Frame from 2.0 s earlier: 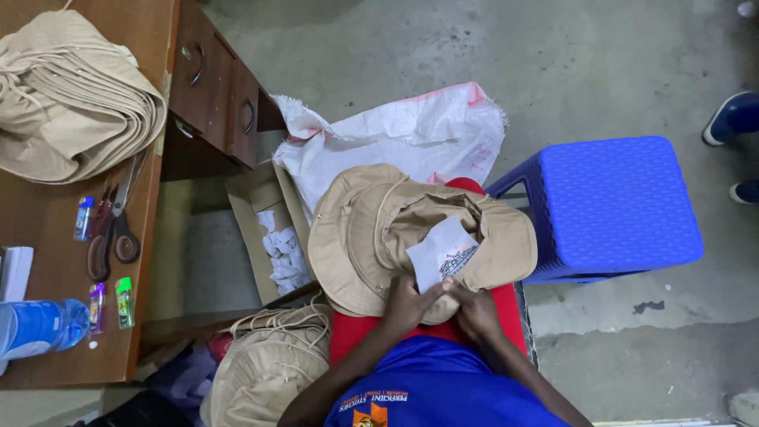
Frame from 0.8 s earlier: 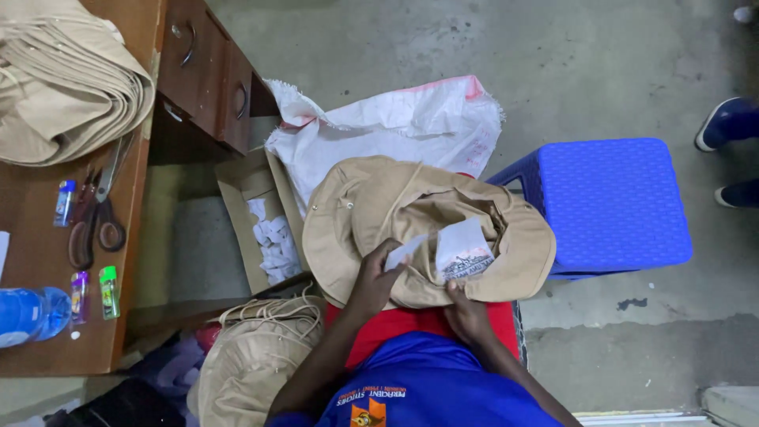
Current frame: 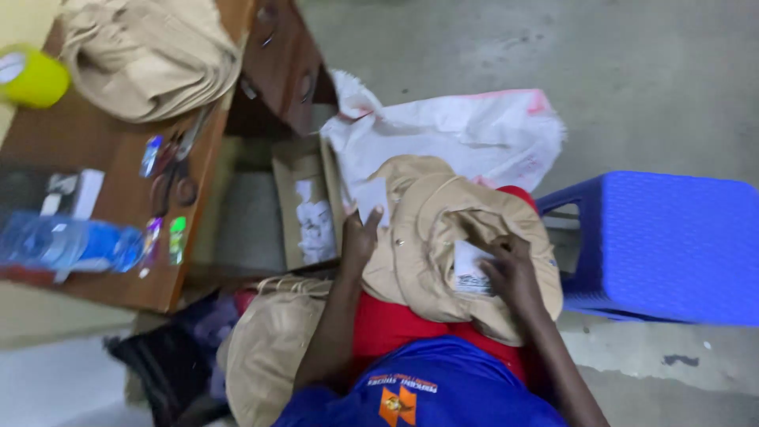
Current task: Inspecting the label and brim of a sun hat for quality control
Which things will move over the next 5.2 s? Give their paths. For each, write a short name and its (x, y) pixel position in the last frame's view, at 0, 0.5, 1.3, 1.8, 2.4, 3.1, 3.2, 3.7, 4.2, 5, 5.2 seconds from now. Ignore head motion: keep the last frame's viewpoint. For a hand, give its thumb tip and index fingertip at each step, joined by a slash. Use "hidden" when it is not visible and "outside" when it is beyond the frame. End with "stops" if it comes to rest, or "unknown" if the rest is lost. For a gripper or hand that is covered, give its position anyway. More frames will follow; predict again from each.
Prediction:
beige sun hat with chin cord: (477, 255) (458, 253) (461, 255) (475, 263) (469, 262) (459, 263) (463, 253) stops
white backing paper piece: (371, 199) (302, 242) hidden hidden hidden hidden hidden hidden hidden hidden hidden
small white backing paper scraps: (472, 259) (450, 256) (457, 257) (480, 275) (483, 273) (463, 267) (468, 253) (446, 259) (442, 258) (462, 266) (470, 263)
left hand: (377, 211)/(379, 209) (318, 229)/(312, 236) (365, 209)/(365, 206) (465, 273)/(465, 268) (470, 266)/(462, 274) (439, 248)/(439, 254) (453, 253)/(452, 259) (425, 246)/(427, 250) (450, 275)/(439, 261) (459, 253)/(450, 264) (448, 242)/(442, 259)
right hand: (477, 263)/(482, 250) (476, 267)/(479, 260) (477, 269)/(477, 262) (476, 269)/(474, 267) (483, 263)/(476, 263) (528, 258)/(524, 269) (498, 262)/(502, 269) (452, 277)/(453, 275) (445, 303)/(439, 288) (477, 257)/(468, 268) (490, 253)/(478, 261)

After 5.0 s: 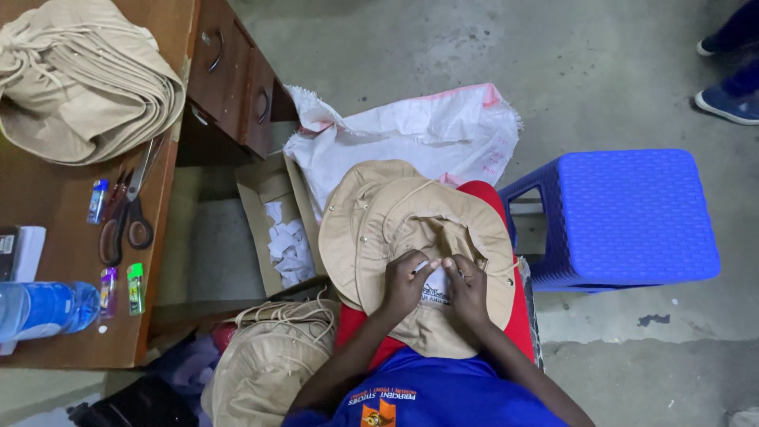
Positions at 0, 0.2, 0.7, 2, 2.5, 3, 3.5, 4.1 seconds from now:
beige sun hat with chin cord: (436, 263) (436, 261) (437, 264) (433, 281) (317, 291) (271, 393) (261, 358) (261, 358)
small white backing paper scraps: (435, 273) (443, 270) (487, 269) hidden hidden (409, 307) (414, 269) (407, 243)
left hand: (434, 257)/(427, 269) (422, 247)/(418, 264) (435, 256)/(426, 267) (406, 316)/(411, 294) (278, 347)/(281, 347) (305, 398)/(302, 395) (399, 271)/(390, 237) (394, 252)/(386, 219)
right hand: (452, 257)/(445, 269) (464, 251)/(454, 261) (473, 265)/(478, 264) (424, 324)/(421, 313) (437, 272)/(438, 276) (400, 281)/(398, 293) (404, 244)/(387, 250) (411, 219)/(404, 219)

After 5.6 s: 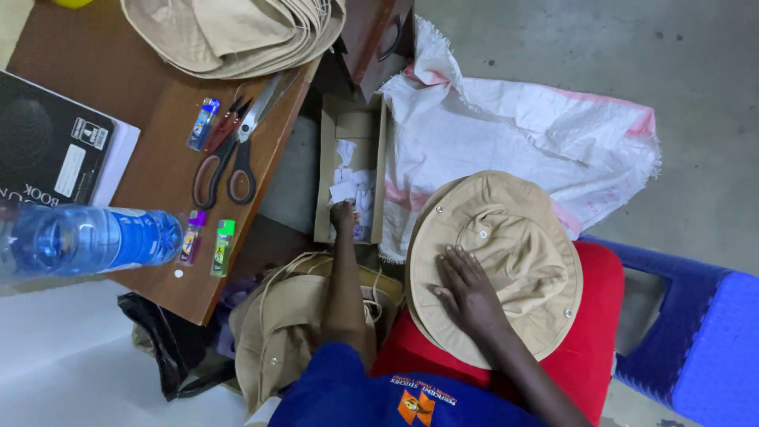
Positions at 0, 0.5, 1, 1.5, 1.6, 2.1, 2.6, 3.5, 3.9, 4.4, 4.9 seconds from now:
beige sun hat with embroidered logo: (496, 267) (485, 269) (535, 295) (539, 326) (536, 326) (653, 350) (630, 411) (619, 393) (654, 424) (618, 379) (616, 393)
left hand: (355, 193)/(346, 194) (474, 320)/(478, 298) (508, 371)/(510, 340) (537, 379)/(532, 383) (546, 413)/(557, 412) (473, 350)/(510, 343) outside (551, 317)/(534, 326) (554, 343)/(550, 339) (543, 345)/(540, 344) (506, 338)/(518, 299)
right hand: (430, 290)/(436, 256) (453, 340)/(498, 284) (518, 362)/(546, 330) (623, 378)/(627, 369) (593, 368)/(586, 354) (584, 345)/(578, 327) (601, 367)/(590, 354) (657, 407)/(631, 397) outside/(678, 403) (604, 409)/(586, 358) (627, 406)/(613, 386)

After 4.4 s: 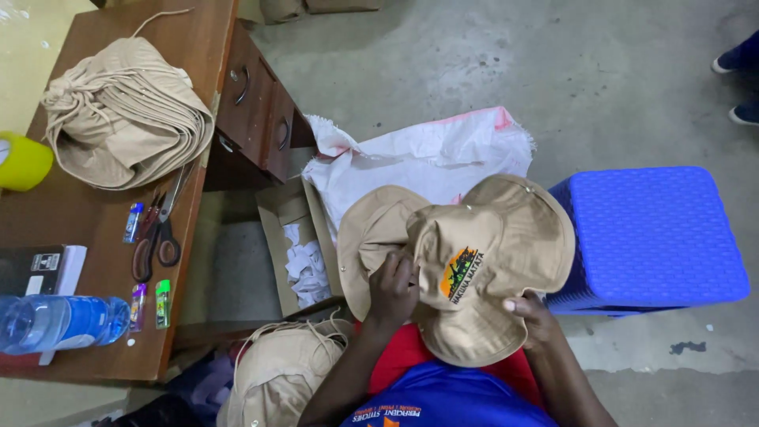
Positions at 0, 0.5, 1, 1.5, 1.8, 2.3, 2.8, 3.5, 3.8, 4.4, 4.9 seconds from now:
beige sun hat with embroidered logo: (484, 267) (490, 279) (488, 276) (487, 279) stops
purple thread snips: hidden (389, 281) (407, 285) (427, 289) (426, 287) (427, 285) (421, 284) (424, 286) (422, 288) (424, 286) (427, 285)
left hand: (415, 262)/(412, 263) (397, 275)/(400, 248) (425, 300)/(434, 272) (436, 301)/(452, 286) (449, 306)/(452, 283) (450, 304)/(453, 282) (442, 299)/(443, 280) (447, 299)/(446, 286) (447, 299)/(448, 285) (450, 300)/(451, 280) (452, 302)/(454, 281)
right hand: (505, 305)/(486, 279) (503, 285)/(494, 279) (488, 295)/(484, 280) (485, 297)/(481, 277) (485, 301)/(482, 278) (491, 303)/(489, 286) (485, 306)/(480, 288) (486, 309)/(480, 293) (480, 312)/(473, 294) (489, 303)/(481, 306) (484, 309)/(479, 296)

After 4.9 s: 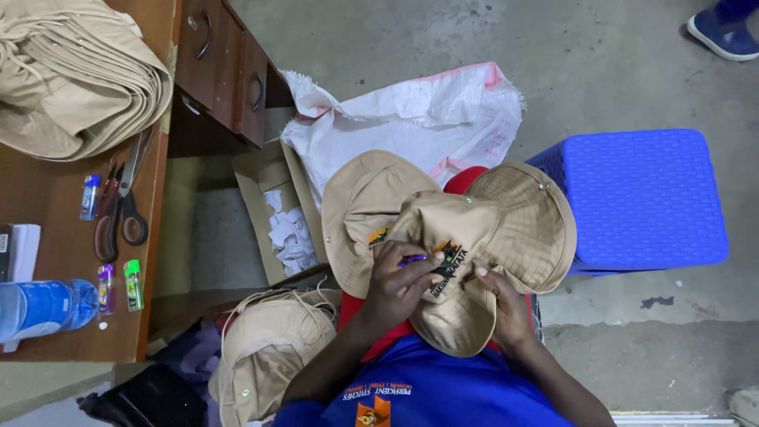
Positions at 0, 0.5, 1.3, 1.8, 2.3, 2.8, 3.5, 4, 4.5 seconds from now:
left hand: (441, 276)/(443, 254) (438, 267)/(441, 255) (440, 267)/(438, 254) (429, 267)/(428, 246) (437, 267)/(431, 252) (434, 266)/(435, 252) (434, 266)/(434, 250) (435, 266)/(433, 251) (433, 259)/(437, 253)
right hand: (472, 278)/(468, 264) (478, 281)/(474, 266) (468, 301)/(470, 277) stops

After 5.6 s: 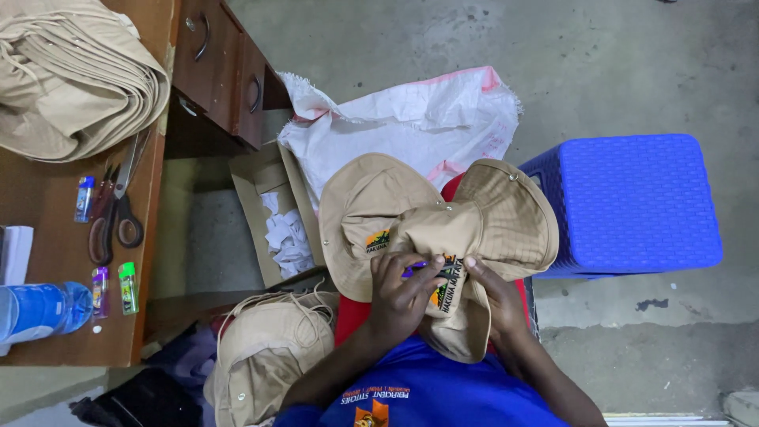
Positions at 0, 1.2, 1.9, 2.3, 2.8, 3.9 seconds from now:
left hand: (444, 279)/(444, 258) (445, 285)/(444, 266) (440, 281)/(443, 268) (437, 278)/(443, 268) (442, 279)/(446, 269) (462, 289)/(450, 264)
right hand: (468, 259)/(450, 253) (470, 273)/(460, 256) (468, 255)/(450, 257) (470, 256)/(451, 260) (481, 264)/(467, 268) (467, 291)/(481, 264)

